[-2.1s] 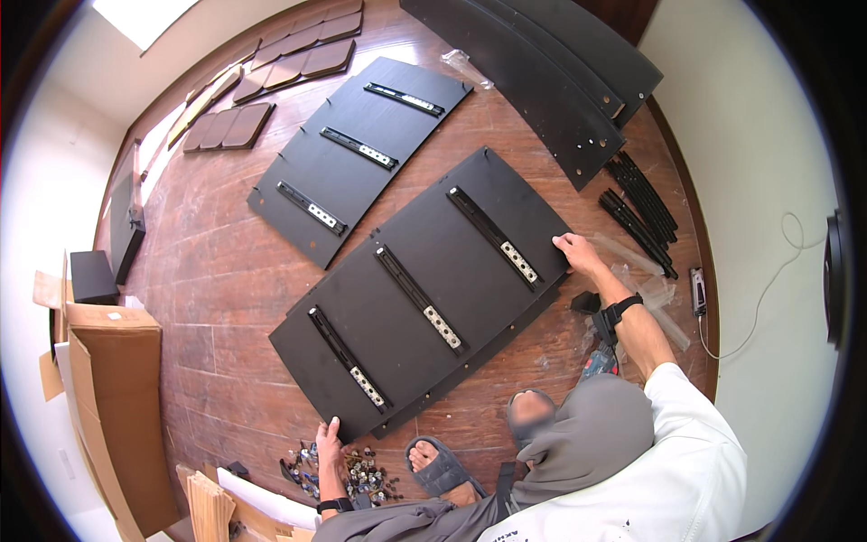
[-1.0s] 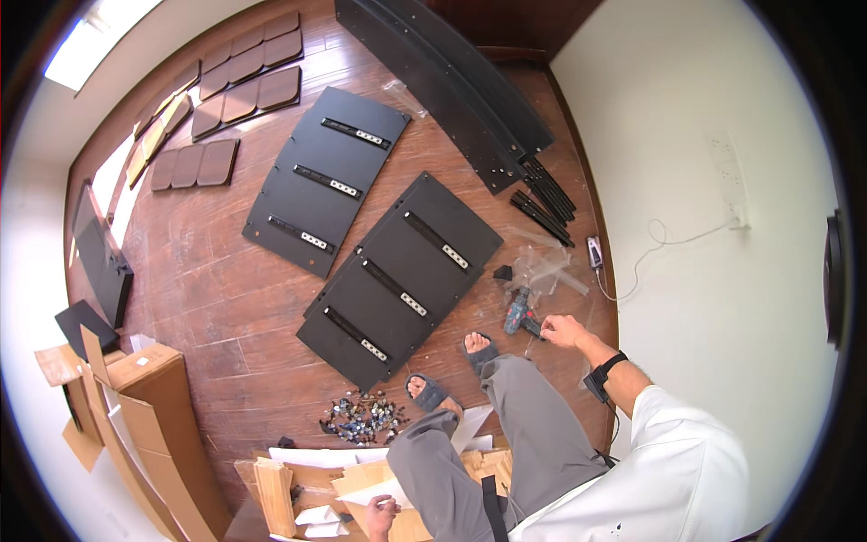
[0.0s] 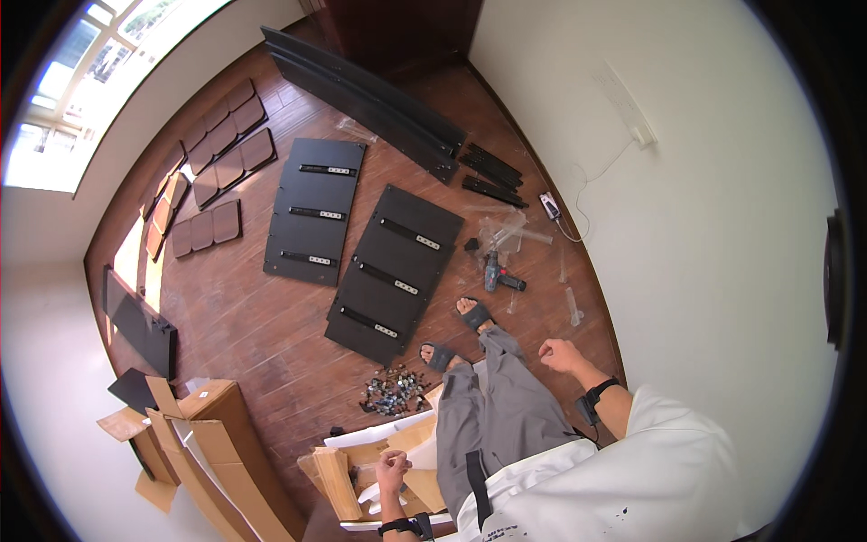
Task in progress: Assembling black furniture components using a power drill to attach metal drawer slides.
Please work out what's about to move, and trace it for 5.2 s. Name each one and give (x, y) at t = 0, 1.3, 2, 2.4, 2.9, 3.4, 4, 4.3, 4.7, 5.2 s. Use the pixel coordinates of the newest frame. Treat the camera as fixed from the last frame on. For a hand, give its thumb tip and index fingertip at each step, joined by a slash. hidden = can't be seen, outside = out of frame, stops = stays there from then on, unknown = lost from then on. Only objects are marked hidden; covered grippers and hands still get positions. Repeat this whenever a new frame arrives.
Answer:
notched black panel with three drawer slides: (314, 211) (314, 211) (314, 211) (314, 211) (314, 211) (314, 211) (314, 213) (314, 212) (312, 213) (282, 183)
left hand: (401, 453)/(401, 455) (330, 415)/(331, 416) (243, 363)/(244, 363) (155, 334)/(156, 334) (167, 300)/(170, 303) (237, 220)/(242, 225) (280, 190)/(282, 198) (279, 189)/(283, 197) (275, 188)/(282, 193) (238, 162)/(250, 158)
right hand: (542, 358)/(542, 354) (518, 311)/(517, 312) (490, 364)/(488, 365) (348, 396)/(350, 397) (311, 359)/(313, 362) (335, 267)/(338, 272) (361, 218)/(370, 227) (363, 215)/(368, 226) (354, 214)/(357, 230) (342, 183)/(347, 188)

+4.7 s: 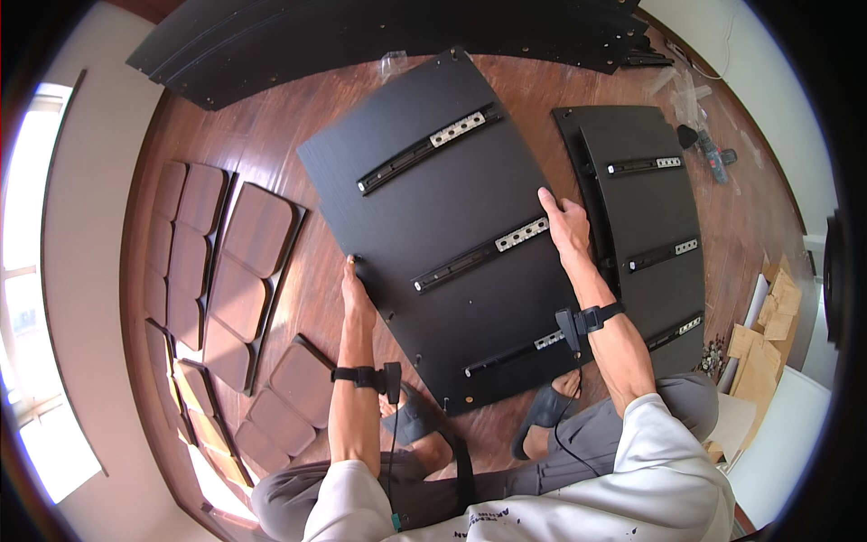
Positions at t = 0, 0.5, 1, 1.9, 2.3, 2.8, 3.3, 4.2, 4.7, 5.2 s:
notched black panel with three drawer slides: (458, 247) (394, 217) (500, 173) (703, 280) (691, 299) (687, 292) (762, 319) (771, 239) (734, 222) (748, 229)
left hand: (340, 261)/(355, 261) (231, 271)/(253, 240) (224, 124)/(256, 118) (598, 59)/(597, 72) (636, 80)/(627, 89) (642, 105)/(625, 101) unknown
right hand: (538, 192)/(550, 216) (533, 128)/(525, 142) (659, 309)/(654, 298) (652, 402)/(673, 391) (648, 399)/(664, 393) (675, 437)/(692, 420) (690, 503)/(718, 457) (726, 452)/(747, 382) (735, 394)/(743, 349) (750, 373)/(756, 341)

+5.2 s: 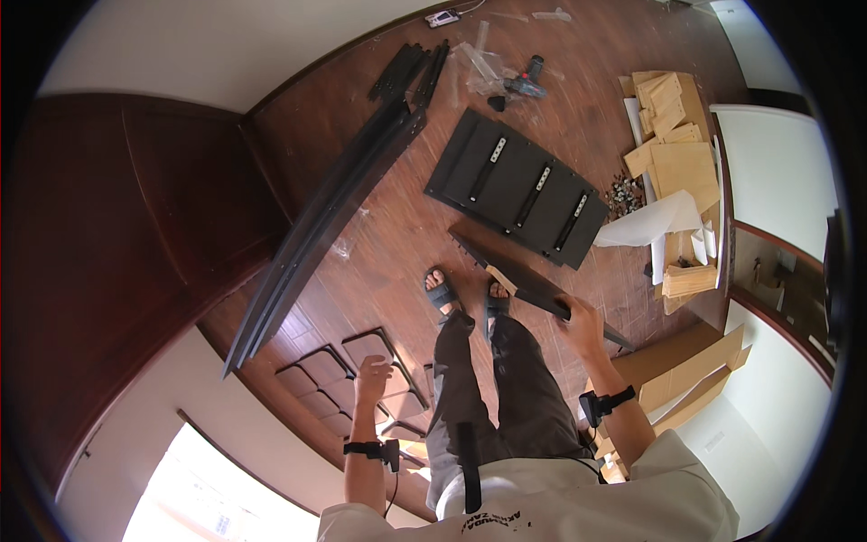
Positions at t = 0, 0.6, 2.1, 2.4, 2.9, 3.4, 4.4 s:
notched black panel with three drawer slides: (526, 282) (523, 285) (516, 288) (522, 290) (515, 272) (530, 278) (547, 240)
long narrow black board: (332, 228) (332, 228) (357, 203) (362, 210) (359, 260) (392, 351) (418, 384)
left hand: (384, 366)/(380, 358) (325, 325)/(319, 315) (313, 276)/(304, 272) (318, 282)/(312, 283) (326, 343)/(320, 343) (378, 437)/(374, 433) (457, 430)/(455, 433)
right hand: (554, 314)/(557, 298) (548, 322)/(550, 301) (566, 341)/(575, 328) (576, 339)/(582, 326) (584, 317)/(584, 298) (575, 280)/(589, 271) (604, 221)/(621, 201)

